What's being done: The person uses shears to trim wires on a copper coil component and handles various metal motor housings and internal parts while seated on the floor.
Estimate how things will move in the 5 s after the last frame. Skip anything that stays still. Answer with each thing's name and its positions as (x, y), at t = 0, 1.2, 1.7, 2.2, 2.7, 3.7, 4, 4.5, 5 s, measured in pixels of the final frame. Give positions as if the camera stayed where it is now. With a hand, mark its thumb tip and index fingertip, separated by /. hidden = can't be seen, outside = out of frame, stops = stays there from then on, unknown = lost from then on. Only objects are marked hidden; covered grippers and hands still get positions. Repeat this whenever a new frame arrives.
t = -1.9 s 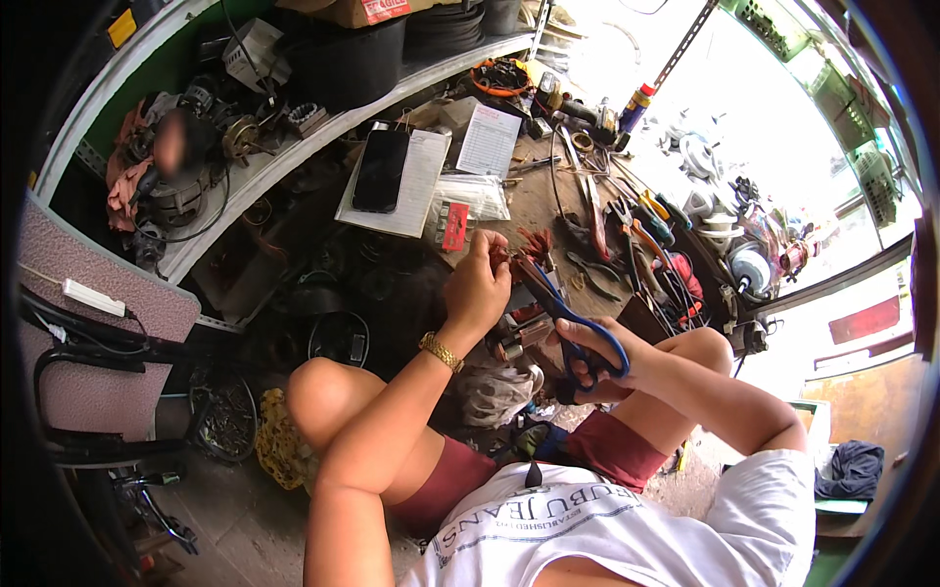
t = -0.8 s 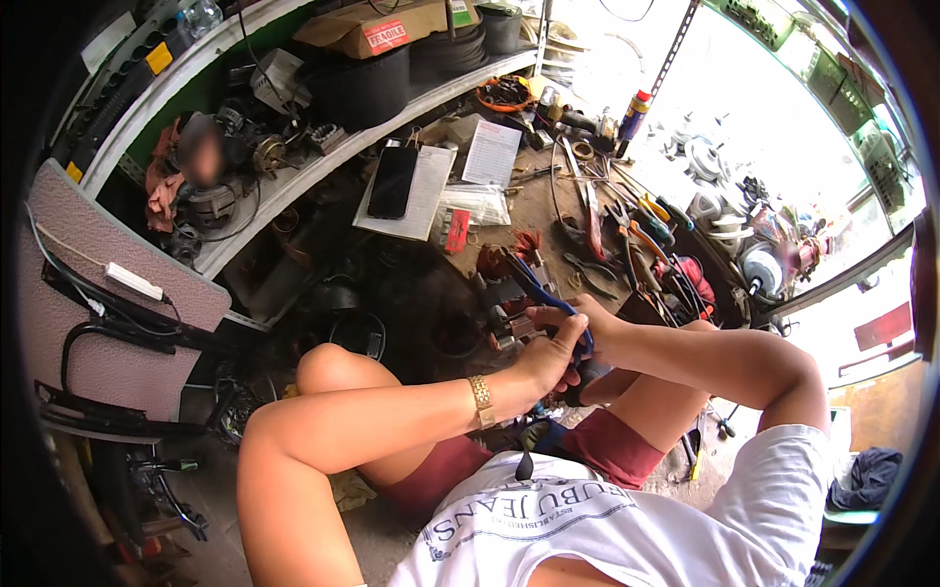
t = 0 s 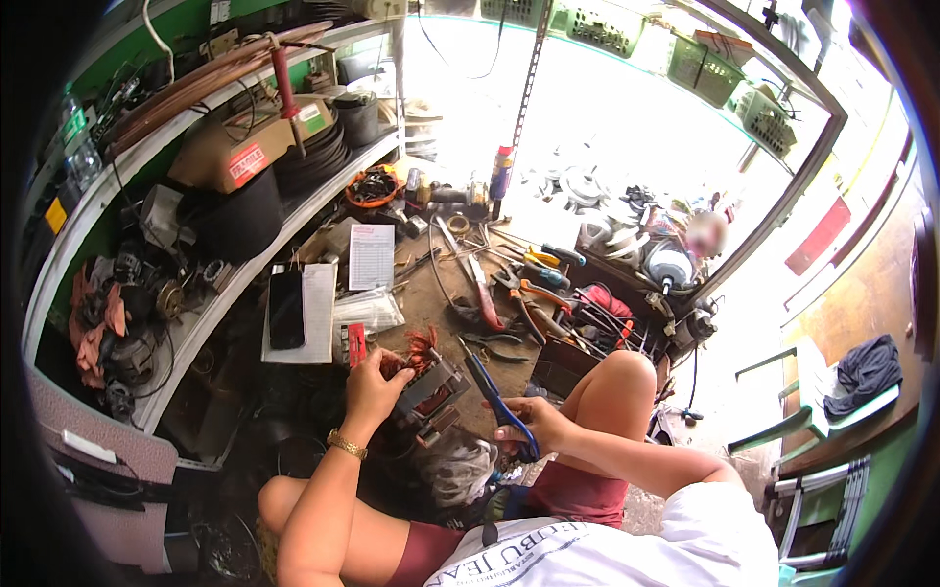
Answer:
blue-handled shears: (499, 406) (472, 399) (461, 389) (468, 394) (471, 393) (465, 374) (482, 399) (492, 331) (470, 345)
right hand: (495, 434)/(485, 406) (485, 380)/(458, 422) (461, 376)/(452, 412) (454, 406)/(461, 414) (456, 414)/(475, 419) (452, 390)/(470, 403) (471, 415)/(482, 412) (495, 359)/(498, 331) (421, 368)/(407, 347)

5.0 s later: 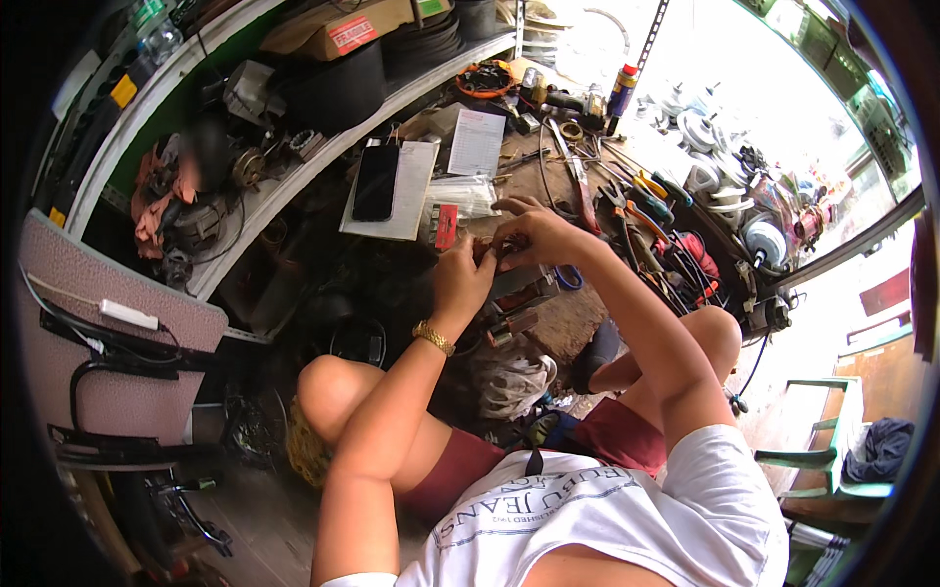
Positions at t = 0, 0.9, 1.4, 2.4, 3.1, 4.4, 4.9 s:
black rounded metal canister: (357, 340) (357, 340) (357, 340) (369, 347) (386, 364) (339, 385) (854, 303)
left hand: (490, 251)/(478, 248) (331, 263)/(336, 273) (305, 311)/(312, 311) (346, 321)/(354, 317) (380, 347)/(381, 342) (291, 360)/(320, 332) (268, 70)/(313, 71)
right hand: (506, 262)/(495, 237) (557, 210)/(556, 179) (581, 311)/(579, 287) (733, 281)/(732, 264) (348, 337)/(348, 333) (294, 316)/(303, 310) unknown

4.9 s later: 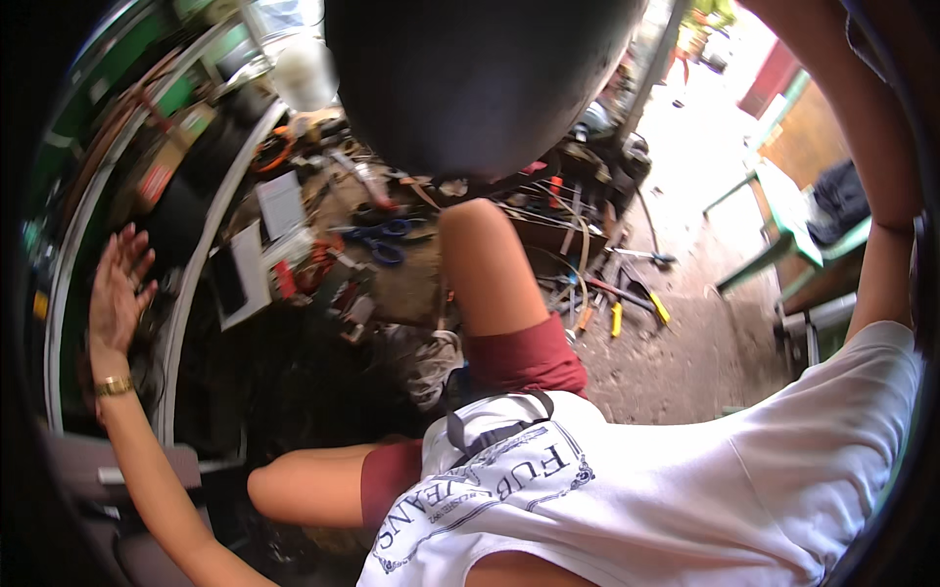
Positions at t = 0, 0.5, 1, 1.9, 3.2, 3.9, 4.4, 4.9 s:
black rounded metal canister: (477, 73) (688, 248) (669, 325) (659, 336) stops
silver ribbed motor housing: hidden hidden hidden hidden (308, 368) (295, 390) (565, 261) (681, 341)
gray motor end cover: hidden hidden hidden hidden hidden hidden (421, 312) (374, 264)
left hand: (111, 243)/(135, 228) (197, 277)/(206, 277) (248, 302)/(256, 303) (299, 386)/(278, 385) (305, 369)/(303, 371) (277, 399)/(280, 378) (410, 288)/(419, 272) (343, 239)/(379, 229)
right hand: outside (709, 202)/(701, 211) (709, 349)/(687, 356) (694, 324)/(692, 336) (706, 296)/(712, 299) (448, 289)/(445, 265) (602, 284)/(592, 268) (691, 350)/(704, 330)

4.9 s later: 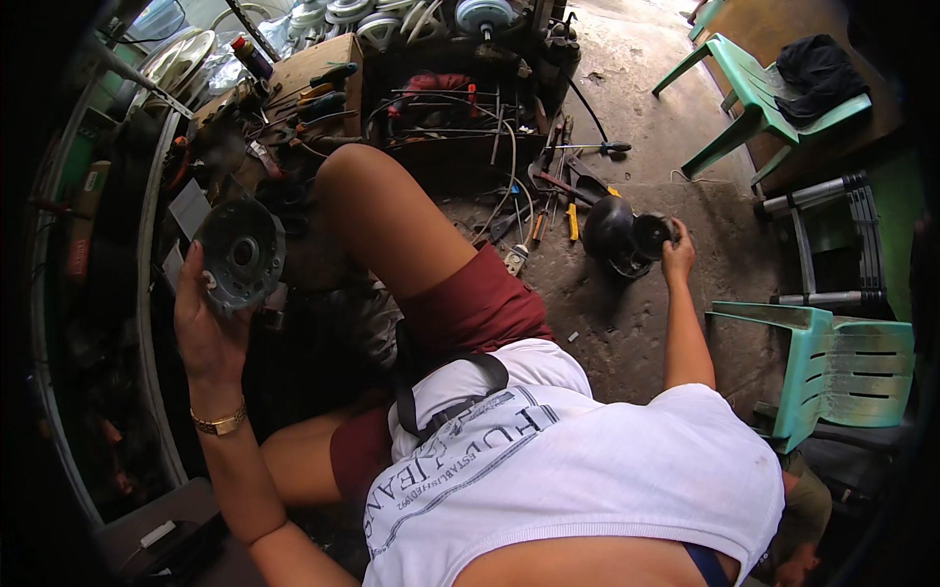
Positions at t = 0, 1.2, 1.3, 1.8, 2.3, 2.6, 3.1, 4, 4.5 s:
gray motor end cover: (241, 254) (272, 346) stops
dark round vented motor cover: (237, 369) (237, 369) (237, 369) (232, 369) (154, 390) (220, 182) (727, 174) hidden hidden
left hand: (191, 248)/(228, 218) (276, 358)/(278, 357) (266, 365)/(268, 364) (229, 367)/(230, 360) (165, 390)/(161, 372) (226, 204)/(234, 188) (244, 143)/(243, 98) (100, 402)/(99, 390) (225, 481)/(229, 480)
right hand: (666, 244)/(677, 220) (675, 169)/(675, 163) (685, 172)/(684, 168) (675, 160)/(675, 156) (632, 38)/(638, 28) (330, 104)/(298, 106) (726, 173)/(735, 167) (647, 225)/(645, 224) (647, 225)/(654, 216)

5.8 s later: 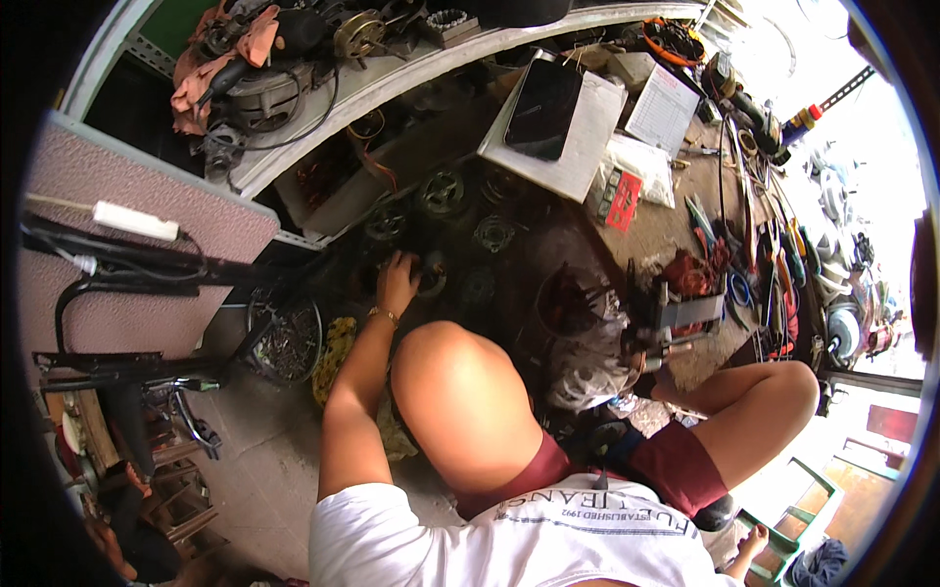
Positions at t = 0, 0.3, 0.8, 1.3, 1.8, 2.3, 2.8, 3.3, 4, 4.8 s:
small gray motor end plate: (429, 273) (426, 276) (471, 287) (466, 265) stops
bunch of flat metal motor parts: hidden hidden hidden hidden hidden hidden (448, 284) (452, 282) (463, 333) (533, 313)
left hand: (419, 275)/(418, 259) (427, 294)/(417, 274) (489, 311)/(477, 279) (451, 256)/(421, 230) (390, 212)/(382, 214) (449, 273)/(427, 280) (444, 274)/(430, 277) (445, 272)/(439, 276) (455, 301)/(447, 297) (510, 244)/(505, 244)
right hand: (754, 528)/(757, 526) (752, 528)/(755, 524) (759, 544)/(761, 540) (778, 521)/(782, 516) (774, 519)/(776, 516) (813, 509)/(816, 504) (713, 405)/(707, 403) (546, 367)/(539, 359) (522, 332)/(524, 318) (524, 302)/(521, 298)

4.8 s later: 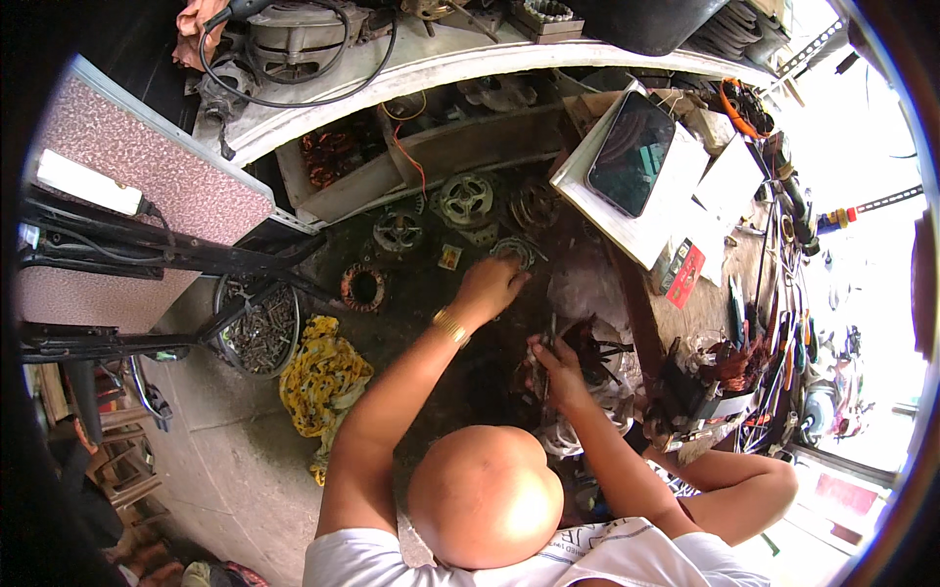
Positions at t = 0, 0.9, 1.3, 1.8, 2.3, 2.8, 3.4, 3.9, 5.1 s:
round spoked motor end cover: (397, 230) (397, 230) (397, 230) (397, 230) (397, 230) (397, 230) (398, 251) (431, 316) (431, 316)
bunch of flat metal motor parts: (543, 360) (592, 358) (561, 353) (613, 414) (600, 418) (567, 371) (592, 385) (576, 397) (566, 362)
left hand: (531, 279)/(523, 275) (542, 294)/(549, 286) (560, 315)/(558, 310) (591, 244)/(588, 234) (565, 252)/(563, 234) (554, 337)/(549, 323) (402, 242)/(381, 228) (423, 252)/(418, 226) (408, 253)/(398, 261)
right hand: (537, 347)/(532, 340) (578, 366)/(577, 357) (564, 353)/(564, 335) (606, 428)/(608, 412) (599, 410)/(602, 391) (568, 358)/(571, 337) (590, 376)/(600, 353) (576, 387)/(586, 365) (574, 358)/(561, 346)

